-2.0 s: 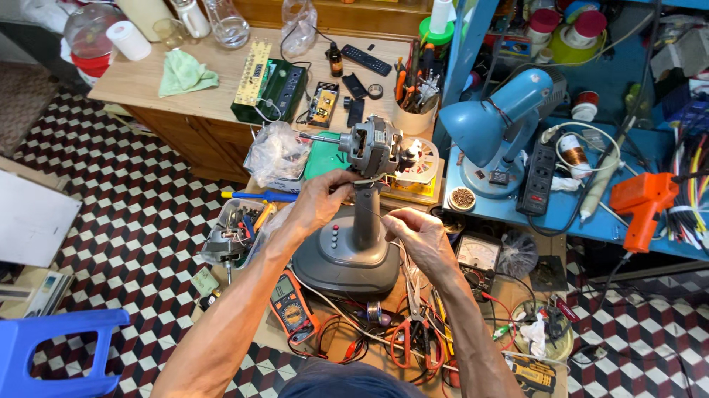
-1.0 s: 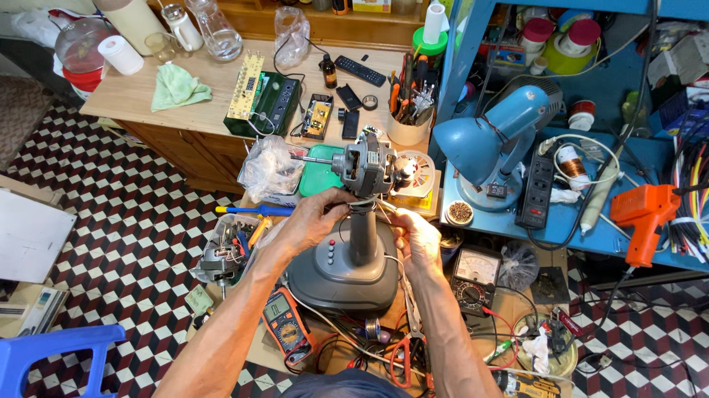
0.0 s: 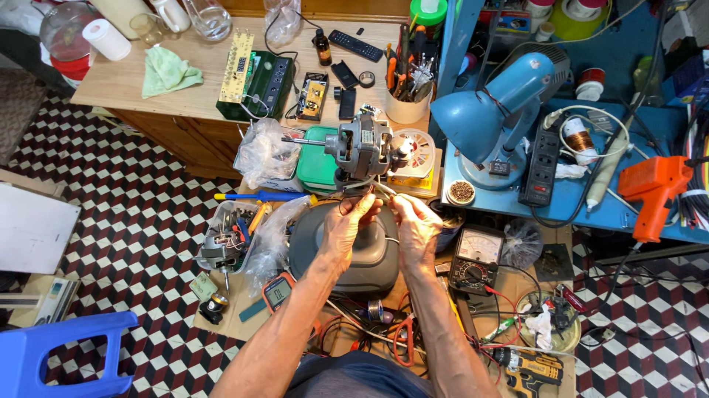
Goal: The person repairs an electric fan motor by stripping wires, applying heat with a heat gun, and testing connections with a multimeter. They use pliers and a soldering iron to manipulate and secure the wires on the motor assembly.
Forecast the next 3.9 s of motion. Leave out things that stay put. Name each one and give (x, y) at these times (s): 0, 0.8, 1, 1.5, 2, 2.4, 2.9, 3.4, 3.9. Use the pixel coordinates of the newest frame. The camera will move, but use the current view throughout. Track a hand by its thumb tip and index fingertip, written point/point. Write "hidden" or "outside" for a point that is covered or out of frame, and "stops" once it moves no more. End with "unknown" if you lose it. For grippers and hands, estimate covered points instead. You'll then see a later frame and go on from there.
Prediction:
red-handled scissors: (405, 336) (405, 336) (405, 336) (405, 336) (417, 318) (429, 327) (399, 316) (368, 246) (364, 248)
bunch of thin colored fan wires: (379, 189) (375, 191) (368, 194) (370, 202) (371, 196) (367, 196) (362, 192) (367, 191) (370, 193)
left hand: (370, 200)/(375, 200) (362, 196)/(369, 200) (357, 194)/(364, 199) (362, 196)/(359, 191) (358, 197)/(359, 195) (358, 199)/(359, 196) (356, 197)/(356, 192) (358, 198)/(359, 194) (361, 200)/(360, 194)
right hand: (399, 201)/(392, 197) (399, 202)/(392, 199) (390, 215)/(384, 210) (375, 220)/(369, 214) (408, 335)/(434, 325) (424, 342)/(444, 348) (389, 318)/(396, 317) (353, 250)/(375, 261) (347, 249)/(363, 264)

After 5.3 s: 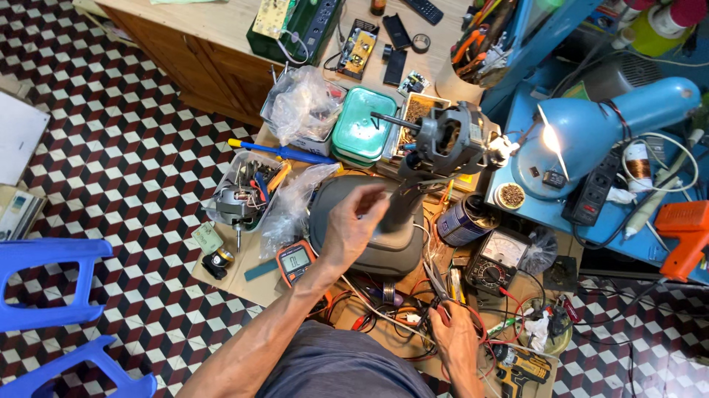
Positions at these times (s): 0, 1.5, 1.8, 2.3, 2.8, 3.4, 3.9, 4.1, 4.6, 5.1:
left hand: (387, 205)/(385, 188) (397, 194)/(400, 192) (413, 202)/(419, 200) (409, 198)/(411, 201) (423, 199)/(419, 197) (429, 194)/(426, 197) (432, 197)/(430, 193) (431, 196)/(425, 195) (431, 199)/(428, 189) (433, 197)/(431, 189)
right hand: (432, 311)/(444, 302) (431, 215)/(423, 212) (430, 208)/(418, 211) (454, 210)/(446, 208) (454, 197)/(447, 194) (463, 189)/(456, 199) (442, 204)/(442, 196) (446, 204)/(440, 202) (437, 214)/(451, 212) (432, 213)/(446, 219)

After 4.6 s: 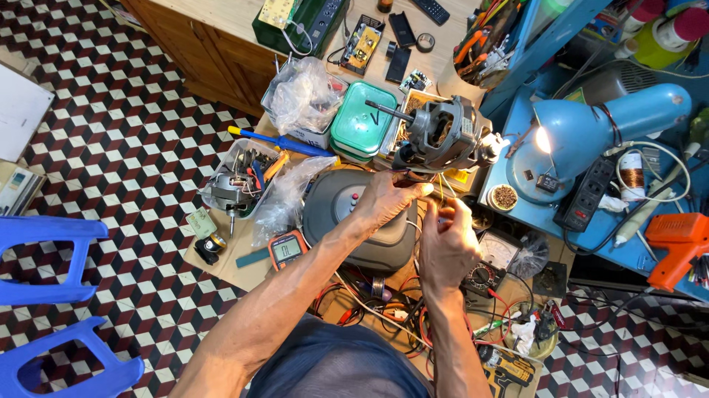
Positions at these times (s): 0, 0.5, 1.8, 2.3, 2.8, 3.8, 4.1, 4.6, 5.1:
white power cord with plug: (374, 312) (374, 312) (374, 312) (374, 312) (374, 312) (336, 261) (326, 264) (379, 228) (210, 318)
bunch of thin colored fan wires: (441, 186) (443, 185) (453, 173) (454, 176) (452, 183) (457, 179) stops
left hand: (427, 188)/(426, 180) (430, 187)/(429, 181) (436, 181)/(431, 180) (437, 180)/(431, 185) (439, 188)/(442, 180) (305, 212)/(297, 217) (306, 206)/(310, 212) (353, 215)/(364, 215) (176, 305)/(197, 306)
right hand: (432, 205)/(446, 204) (427, 204)/(441, 212) (463, 182)/(460, 178) (473, 194)/(467, 189) (463, 199)/(458, 201) (341, 270)/(341, 264) (338, 290)/(338, 280) (506, 352)/(503, 355) (451, 341)/(450, 333)

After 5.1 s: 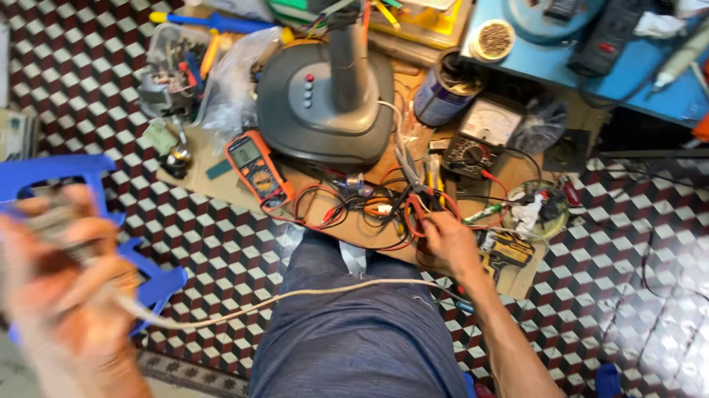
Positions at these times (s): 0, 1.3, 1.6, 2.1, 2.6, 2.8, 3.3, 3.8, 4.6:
white power cord with plug: (67, 234) (269, 244) (221, 223) (245, 192) (302, 171) (307, 167) (317, 162) (296, 166) (286, 168)
black multimeter probe: (438, 227) (519, 196) (573, 99) outside (406, 151) (352, 176) (355, 174) (348, 177) (342, 178)
black multimeter probe: hidden (525, 188) (565, 83) outside (413, 133) (360, 158) (365, 155) (418, 135) (394, 81)
left hand: (13, 226)/(40, 224) (265, 213)/(290, 217) (226, 192)/(250, 184) (257, 177)/(277, 169) (318, 162)/(327, 153) (330, 159)/(337, 147) (334, 157)/(344, 156) (311, 153)/(321, 152) (304, 161)/(313, 159)
right hand: (429, 223)/(429, 216) (483, 203)/(481, 202) (538, 98)/(530, 95) (707, 40)/(697, 31) (445, 146)/(442, 133) (356, 177)/(356, 174) (359, 179)/(360, 176) (414, 144)/(414, 111) (410, 56)/(404, 19)

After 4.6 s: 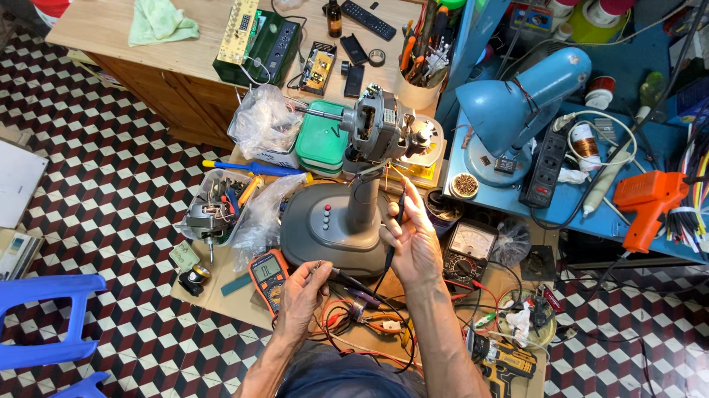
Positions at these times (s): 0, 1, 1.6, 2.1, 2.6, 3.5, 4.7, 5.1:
white power cord with plug: (314, 273) (320, 275) (297, 270) (299, 278) (304, 271) (326, 279) (324, 279) (351, 258)
black multimeter probe: (354, 284) (358, 284) (334, 275) (328, 276) (338, 274) (365, 287) (362, 290) (381, 279)
black multimeter probe: (399, 216) (397, 214) (369, 268) hidden hidden (403, 218) (394, 217) (411, 219)
left hand: (327, 268)/(331, 267) (332, 268)/(337, 267) (311, 261)/(316, 262) (308, 269)/(314, 274) (313, 263)/(319, 268) (339, 273)/(345, 274) (338, 275)/(343, 275) (362, 254)/(364, 254)
right hand: (410, 202)/(405, 178) (410, 200)/(404, 178) (357, 232)/(354, 227) (333, 243)/(331, 217) (339, 234)/(347, 215) (417, 199)/(408, 190) (405, 198)/(398, 185) (409, 195)/(409, 183)

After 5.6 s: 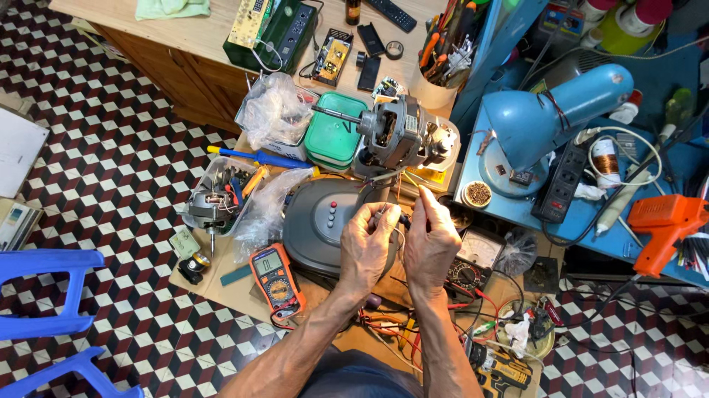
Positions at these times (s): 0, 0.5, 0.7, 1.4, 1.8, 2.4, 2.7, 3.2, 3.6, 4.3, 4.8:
white power cord with plug: (379, 219) (387, 219) (383, 220) (391, 224) (391, 228) (380, 229) (382, 227) (382, 234) (374, 238) (358, 271) (361, 277)
black multimeter probe: (402, 220) (408, 216) (407, 216) (406, 220) (405, 223) (399, 223) (397, 224) (399, 226) (402, 239) (394, 275) (394, 282)
left hand: (395, 211)/(396, 212) (394, 214)/(398, 205) (389, 211)/(394, 208) (396, 216)/(398, 212) (395, 215)/(395, 215) (382, 206)/(389, 210) (385, 211)/(392, 213) (386, 220)/(389, 217) (374, 228)/(377, 226) (359, 263)/(361, 261) (360, 267)/(361, 267)
right hand: (420, 200)/(424, 187) (423, 197)/(427, 184) (421, 198)/(424, 186) (417, 200)/(421, 184) (413, 201)/(416, 184) (410, 203)/(411, 188) (408, 201)/(409, 187) (411, 204)/(413, 186) (416, 204)/(414, 191) (422, 207)/(419, 195) (432, 201)/(429, 190)

